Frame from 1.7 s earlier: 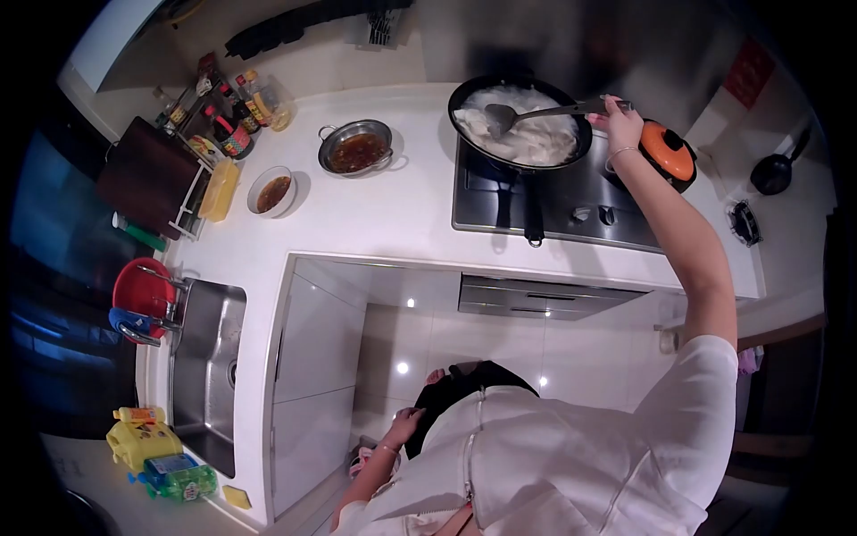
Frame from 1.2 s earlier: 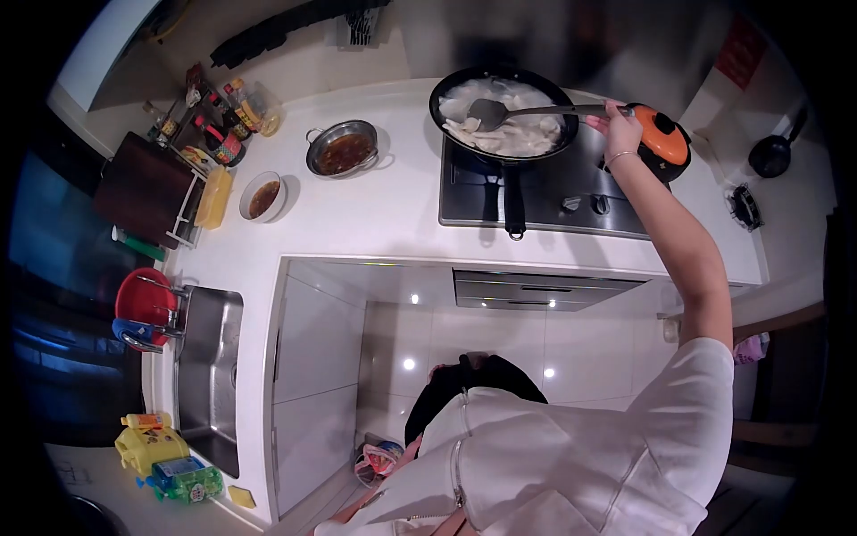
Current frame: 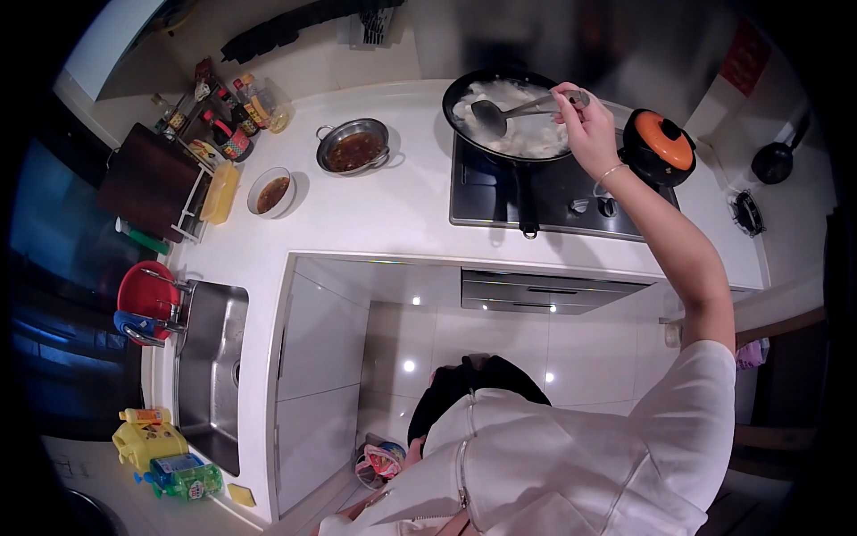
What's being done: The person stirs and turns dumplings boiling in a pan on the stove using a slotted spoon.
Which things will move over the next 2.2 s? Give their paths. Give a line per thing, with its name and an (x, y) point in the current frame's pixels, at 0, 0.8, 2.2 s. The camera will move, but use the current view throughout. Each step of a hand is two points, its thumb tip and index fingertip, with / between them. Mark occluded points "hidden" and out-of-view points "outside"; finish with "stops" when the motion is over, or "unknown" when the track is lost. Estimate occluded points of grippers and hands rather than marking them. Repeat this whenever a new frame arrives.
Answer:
right hand: (561, 99)/(557, 94) (570, 92)/(566, 90) (598, 79)/(594, 80)

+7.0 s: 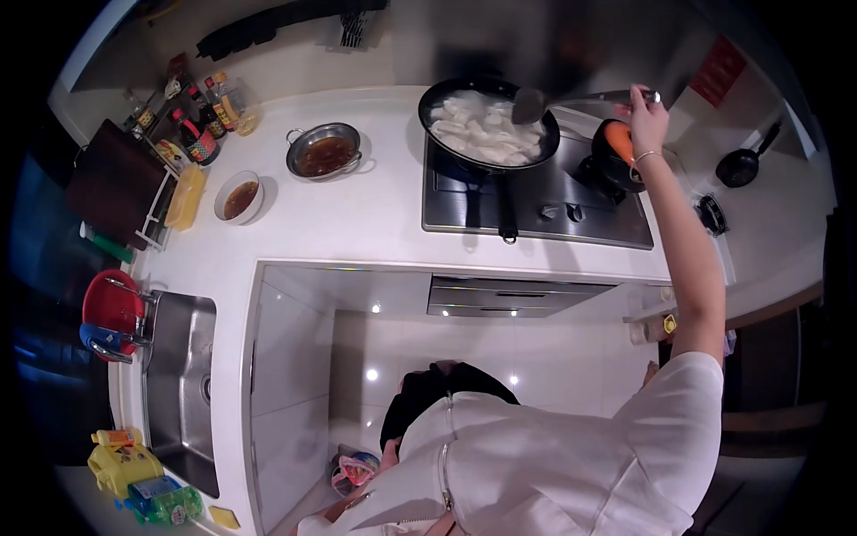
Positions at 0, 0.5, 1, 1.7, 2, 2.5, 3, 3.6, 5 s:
long-handled metal spatula: (578, 98) (585, 95) (581, 102) (556, 116) (539, 115) (533, 88) (556, 86) (567, 128) (548, 118)
right hand: (633, 89)/(630, 89) (603, 65)/(606, 65) (605, 75)/(605, 80) (579, 116)/(577, 116) (574, 116)/(571, 117) (602, 94)/(601, 95) (597, 41)/(603, 47) (619, 126)/(612, 130) (612, 145)/(610, 139)

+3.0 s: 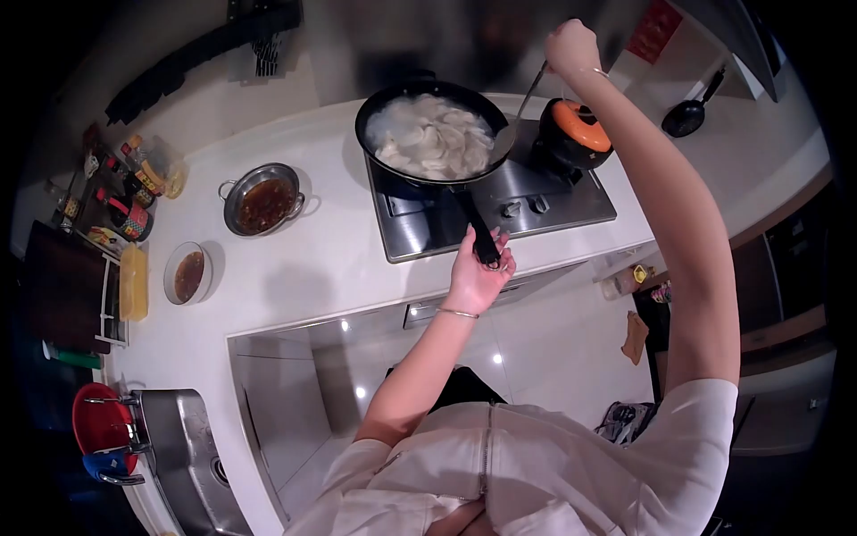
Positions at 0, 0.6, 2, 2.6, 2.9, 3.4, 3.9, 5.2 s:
long-handled metal spatula: (528, 96) (536, 135) (519, 134) (533, 187) (540, 178) (518, 191) (505, 190) (508, 183)
left hand: (473, 228)/(496, 235) (466, 228)/(492, 234) (468, 239)/(492, 242) (441, 366)/(445, 369) (445, 374)/(443, 375) (457, 373)/(456, 367) (471, 368)/(472, 356) (703, 493)/(759, 402)
right hand: (554, 32)/(559, 37) (577, 115)/(570, 119) (580, 143)/(576, 135) (594, 229)/(582, 221) (599, 199)/(587, 191) (568, 212)/(556, 203) (550, 218)/(539, 210) (511, 392)/(497, 405)

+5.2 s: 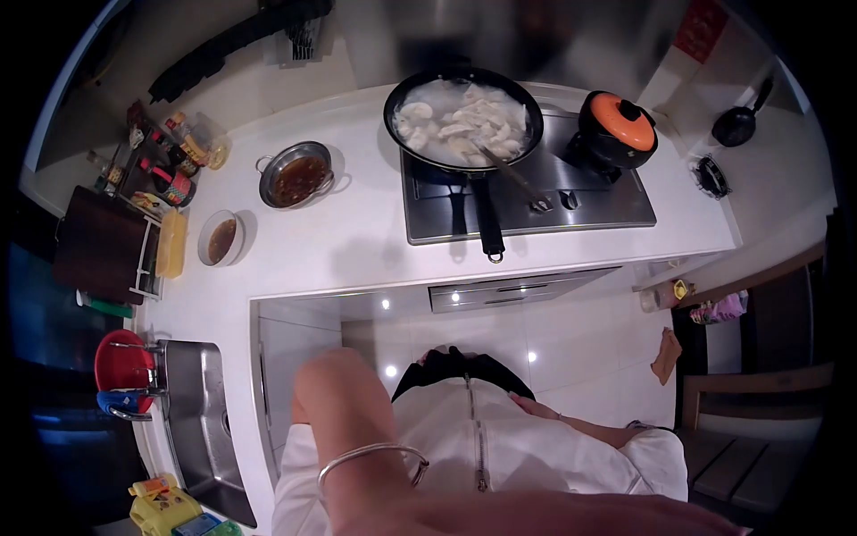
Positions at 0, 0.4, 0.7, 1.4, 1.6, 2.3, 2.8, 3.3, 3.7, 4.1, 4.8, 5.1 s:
left hand: outside/(709, 507) outside/(687, 522) outside/(674, 525) outside/(672, 535) unknown

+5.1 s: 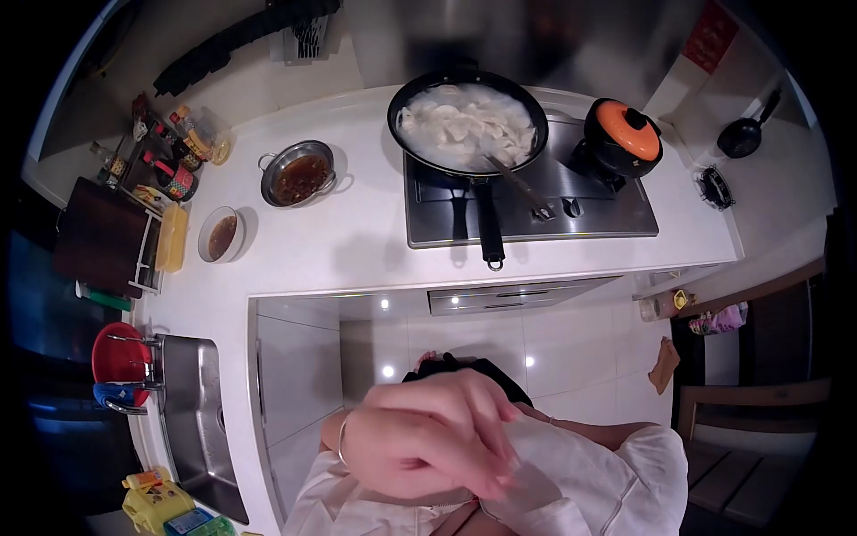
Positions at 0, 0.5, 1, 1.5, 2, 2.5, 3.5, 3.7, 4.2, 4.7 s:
long-handled metal spatula: (512, 177) (512, 177) (512, 177) (512, 177) (512, 177) (501, 181) (496, 170) (547, 143) (564, 104) (566, 121)
left hand: (503, 489)/(475, 484) (493, 426)/(500, 409) (372, 346)/(420, 349) (357, 362)/(404, 405) (328, 389)/(371, 431) (293, 427)/(337, 462) (297, 427)/(337, 465) (298, 422)/(338, 461) (288, 420)/(328, 460) (292, 416)/(331, 458)

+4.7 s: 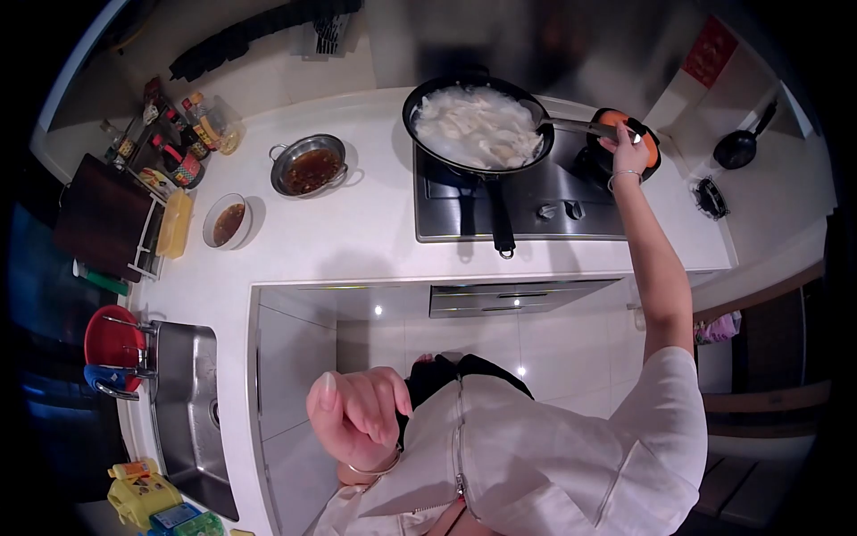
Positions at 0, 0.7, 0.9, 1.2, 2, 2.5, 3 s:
long-handled metal spatula: (573, 125) (562, 138) (551, 138) (538, 146) (534, 160) (547, 145) (592, 123)
left hand: (316, 380)/(355, 427) (321, 377)/(363, 423) (325, 380)/(365, 422) (330, 382)/(369, 421) (346, 372)/(379, 414) (351, 365)/(383, 408) (350, 357)/(383, 400)
right hand: (618, 121)/(616, 124) (621, 157)/(614, 157) (619, 162)/(611, 161) (621, 169)/(612, 167) (624, 184)/(615, 178) (634, 178)/(625, 172) (672, 150)/(665, 140)

